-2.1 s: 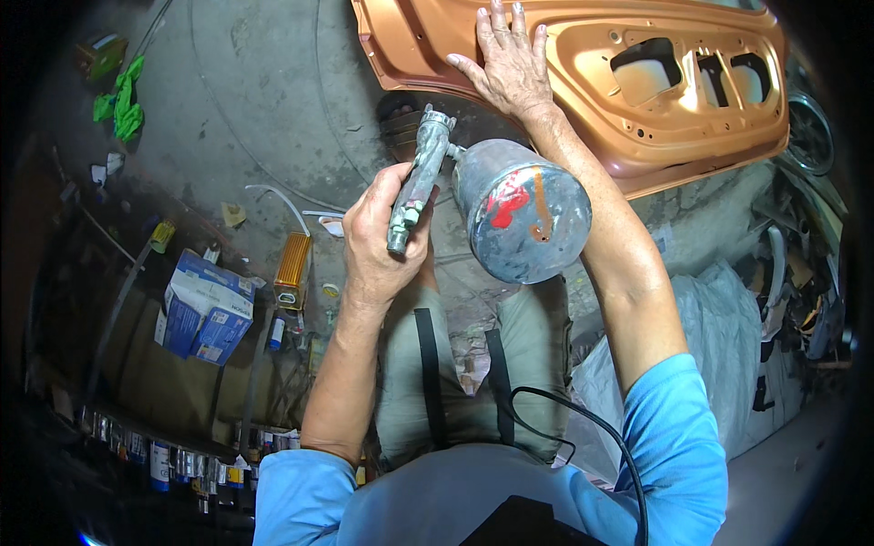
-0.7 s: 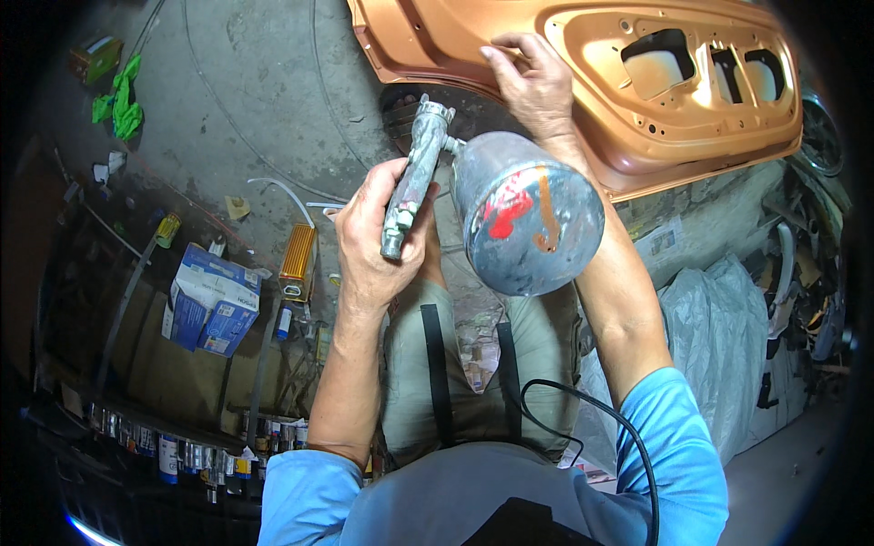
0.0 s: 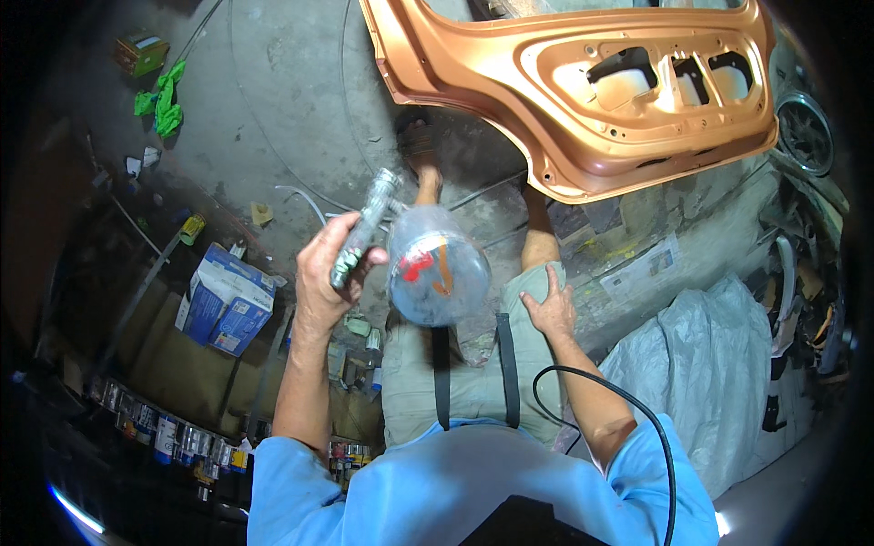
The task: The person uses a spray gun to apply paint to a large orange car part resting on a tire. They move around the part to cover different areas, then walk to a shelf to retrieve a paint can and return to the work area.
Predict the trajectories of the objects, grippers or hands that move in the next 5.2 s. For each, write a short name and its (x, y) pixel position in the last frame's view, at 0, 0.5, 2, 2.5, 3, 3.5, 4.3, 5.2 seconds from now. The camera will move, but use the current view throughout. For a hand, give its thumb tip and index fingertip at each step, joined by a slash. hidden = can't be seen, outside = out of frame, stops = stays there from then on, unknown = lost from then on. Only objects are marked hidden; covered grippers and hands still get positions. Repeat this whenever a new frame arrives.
metal spray gun with paint cup: (396, 235) (291, 205) (432, 240) (470, 161) (488, 191) (689, 119) (776, 132) (793, 132)
round paint-stained cup lid: (438, 278) (322, 229) (454, 234) (486, 131) (485, 154) (705, 58) (804, 99) hidden
dark air hose: (471, 197) (471, 197) (390, 298) (517, 219) (464, 321) (579, 268) (651, 254) (671, 239)
left hand: (390, 252)/(361, 217) (306, 257)/(275, 218) (423, 246)/(416, 225) (475, 172)/(462, 186) (492, 202)/(485, 212) (692, 133)/(669, 149) (780, 149)/(750, 149) (790, 147)/(765, 154)
right hand: (523, 298)/(551, 267) (530, 299)/(558, 266) (526, 296)/(551, 269) (520, 298)/(545, 271) (522, 300)/(547, 272) (532, 297)/(557, 269) (550, 293)/(571, 265) (563, 288)/(580, 261)

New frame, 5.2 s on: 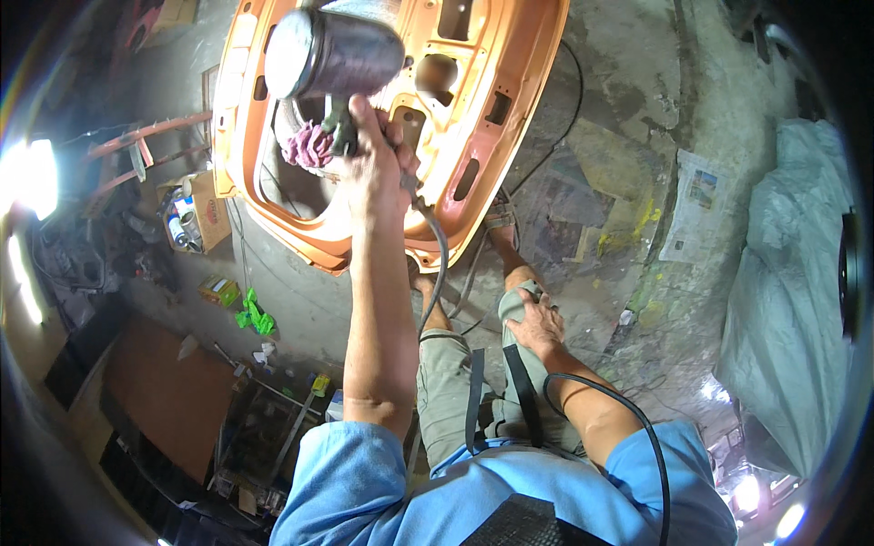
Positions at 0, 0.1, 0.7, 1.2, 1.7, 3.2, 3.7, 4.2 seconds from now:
metal spray gun with paint cup: (344, 85) (353, 59) (349, 50) (348, 169) (347, 237) (390, 76) (390, 243) (223, 332)
round paint-stained cup lid: (291, 55) (306, 25) (319, 14) (309, 135) (321, 219) (349, 43) (396, 221) (216, 325)
dark air hose: (442, 259) (443, 252) (399, 252) (397, 328) (410, 357) (472, 257) (412, 325) (289, 391)
left hand: (354, 99)/(382, 124) (364, 73)/(392, 93) (357, 63)/(377, 90) (350, 187)/(369, 212) (354, 255)/(374, 265) (398, 93)/(425, 119) (388, 258)/(392, 251) (227, 344)/(238, 341)
right hand: (512, 323)/(523, 289) (512, 322)/(524, 288) (507, 325)/(520, 292) (506, 325)/(517, 292) (505, 328)/(516, 296) (508, 316)/(520, 284) (504, 308)/(514, 273) (482, 315)/(497, 284)

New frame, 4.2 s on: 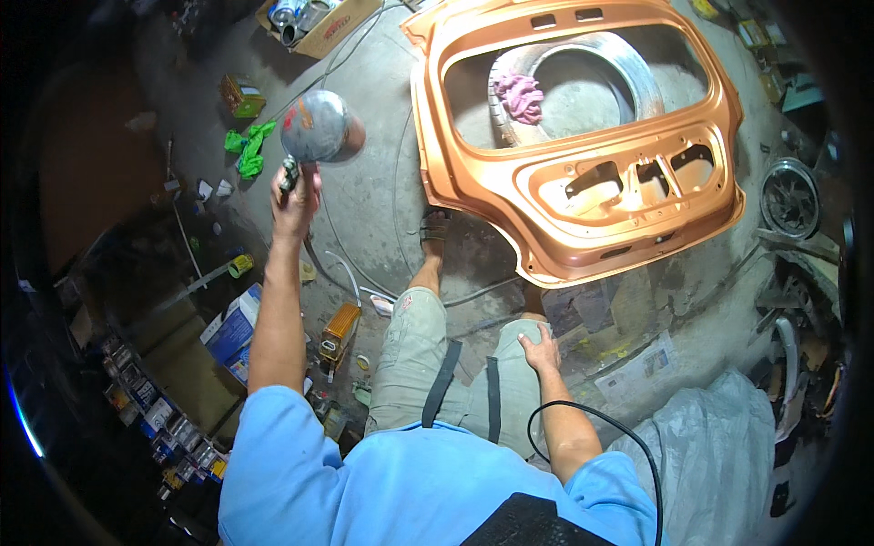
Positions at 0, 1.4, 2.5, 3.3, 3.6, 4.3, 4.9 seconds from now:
metal spray gun with paint cup: (313, 143) (455, 359) (265, 133) (298, 18) outside outside (614, 46)
round paint-stained cup lid: (314, 127) (464, 350) (266, 118) (310, 20) outside outside (630, 33)
dark air hose: (332, 280) (380, 344) (263, 280) (251, 58) (291, 8) outside (487, 75)
left hand: (306, 161)/(315, 169) (442, 365)/(443, 368) (255, 148)/(275, 152) (284, 19)/(277, 24) outside outside (602, 48)/(590, 63)
right hand: (520, 338)/(542, 324) (547, 373)/(556, 360) (525, 404)/(534, 399) (412, 282)/(424, 285) (315, 283)/(328, 287) (292, 256)/(305, 261) (271, 258)/(284, 265)

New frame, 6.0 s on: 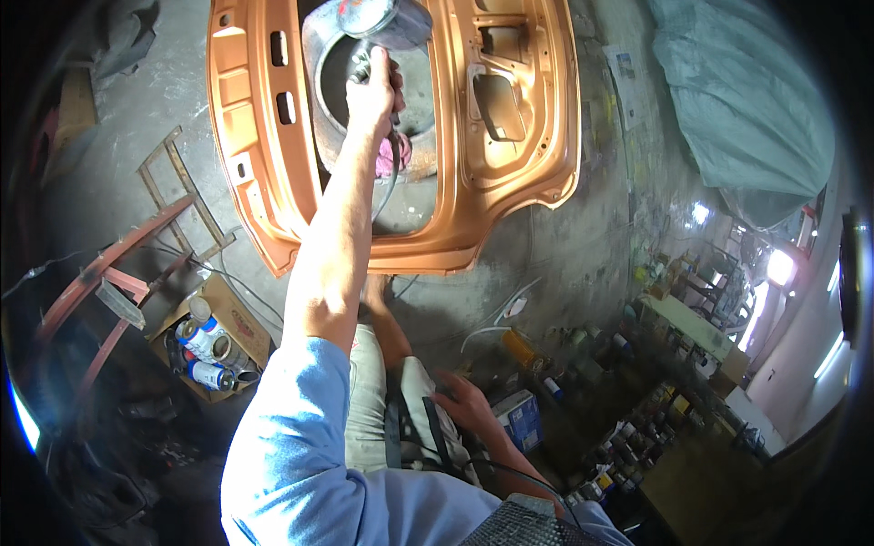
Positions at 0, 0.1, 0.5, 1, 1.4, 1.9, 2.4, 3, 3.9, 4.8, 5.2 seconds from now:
metal spray gun with paint cup: (378, 34) (377, 37) (404, 175) (456, 191) (565, 212) (643, 87) (647, 24) (629, 27) (568, 157) outside (494, 308)
round paint-stained cup lid: (366, 14) (368, 15) (425, 152) (482, 179) (593, 199) (668, 68) (668, 14) (650, 18) (588, 122) outside (510, 309)
dark air hose: (389, 188) (386, 189) (346, 266) (373, 308) (456, 353) (491, 245) (516, 206) (499, 198) (489, 359) (481, 230) (608, 275)
left hand: (382, 49)/(397, 68) (378, 47)/(392, 62) (404, 185)/(398, 207) (448, 219)/(426, 227) (564, 230)/(523, 249) (642, 93)/(610, 111) (644, 29)/(616, 42) (626, 30)/(599, 42) (575, 168)/(543, 190) outside/(563, 5) (476, 321)/(469, 310)
right hand: (432, 399)/(440, 372) (385, 394)/(391, 349) (319, 409)/(325, 364) (323, 403)/(326, 358) (410, 375)/(420, 334) (389, 329)/(382, 311) (400, 361)/(384, 329) (405, 356)/(383, 304) (477, 383)/(475, 376) (520, 366)/(512, 361) (505, 371)/(500, 381)

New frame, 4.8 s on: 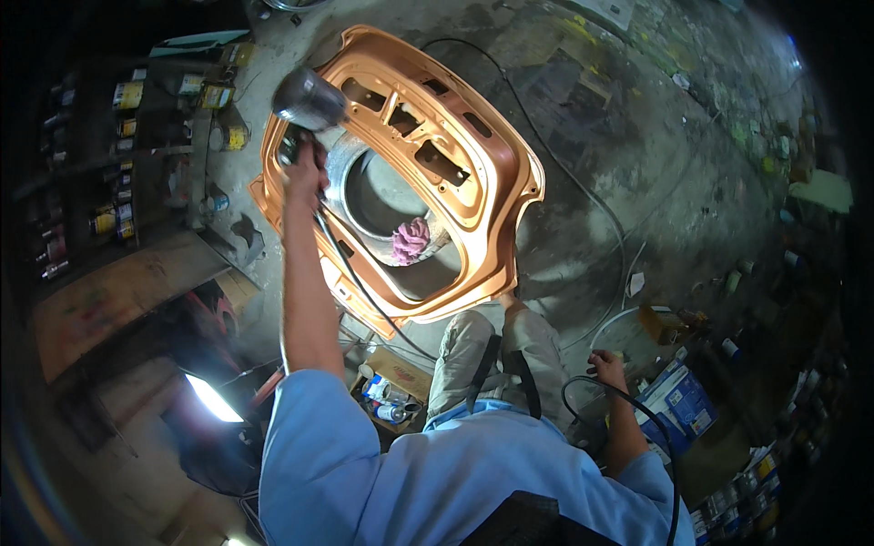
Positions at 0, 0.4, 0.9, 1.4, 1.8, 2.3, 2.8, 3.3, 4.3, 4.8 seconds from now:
metal spray gun with paint cup: (303, 117) (488, 323) (422, 356) (395, 393) (440, 345) (640, 273) (795, 218) (827, 288) (788, 351) (784, 354)
round paint-stained cup lid: (294, 90) (507, 319) (432, 347) (392, 385) (437, 331) (651, 258) (805, 204) (829, 293) (795, 363) (791, 368)
dark air hose: (376, 303) (614, 235) (416, 424) (635, 318) (644, 308) (682, 312) (739, 272) (809, 267) (740, 409) (734, 409)
left hand: (306, 138)/(323, 153) (467, 339)/(467, 331) (420, 376)/(420, 367) (417, 393)/(410, 381) (450, 362)/(441, 349) (633, 291)/(620, 288) (796, 219)/(785, 222) (824, 289)/(825, 282) (786, 331)/(779, 343) (783, 333)/(776, 344)
right hand: (593, 356)/(591, 352) (575, 365)/(577, 375) (548, 423)/(546, 420) (547, 459)/(540, 467) (569, 444)/(564, 448) (694, 419)/(691, 414) (748, 377)/(745, 371) (807, 371)/(802, 377) (803, 348)/(790, 371) (801, 353)/(788, 374)

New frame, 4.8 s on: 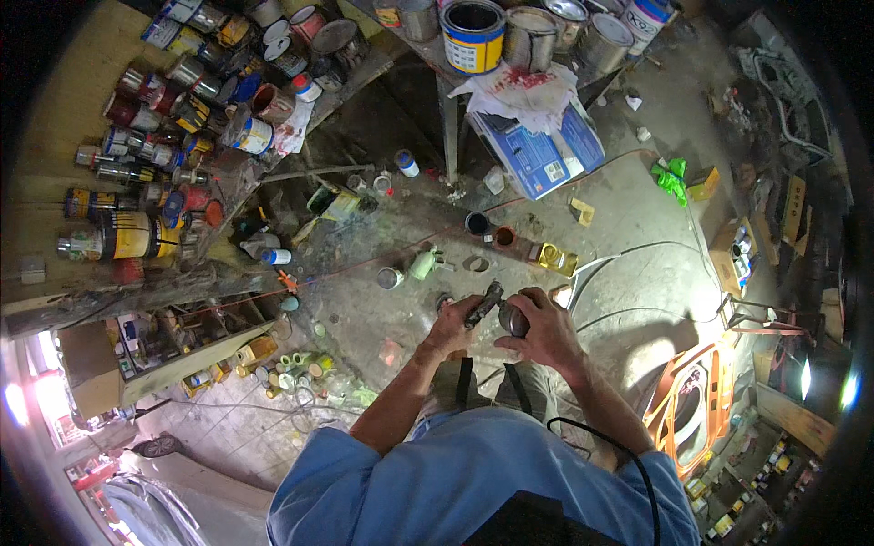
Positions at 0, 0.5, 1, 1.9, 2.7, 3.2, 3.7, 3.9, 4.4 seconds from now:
metal spray gun with paint cup: (497, 308) (532, 312) (529, 325) (459, 262) (475, 228) (490, 233) (495, 235) stops
round paint-stained cup lid: (515, 318) (560, 312) (562, 338) (524, 342) (530, 341) (552, 313) (562, 274) stops
dark air hose: (608, 259) (642, 257) (437, 376) (433, 355) (448, 335) (429, 283) (438, 282) stops
left hand: (476, 318)/(485, 299) (513, 324)/(511, 312) (505, 337)/(507, 320) (443, 279)/(433, 261) (461, 242)/(458, 219) (478, 251)/(481, 227) (481, 253)/(487, 232) stops
right hand: (499, 345)/(512, 300) (548, 334)/(556, 291) (551, 343)/(550, 335) (517, 350)/(523, 325) (525, 347)/(535, 324) (545, 318)/(562, 295) (558, 281)/(571, 260) (556, 276)/(571, 254) (563, 316)/(588, 292)

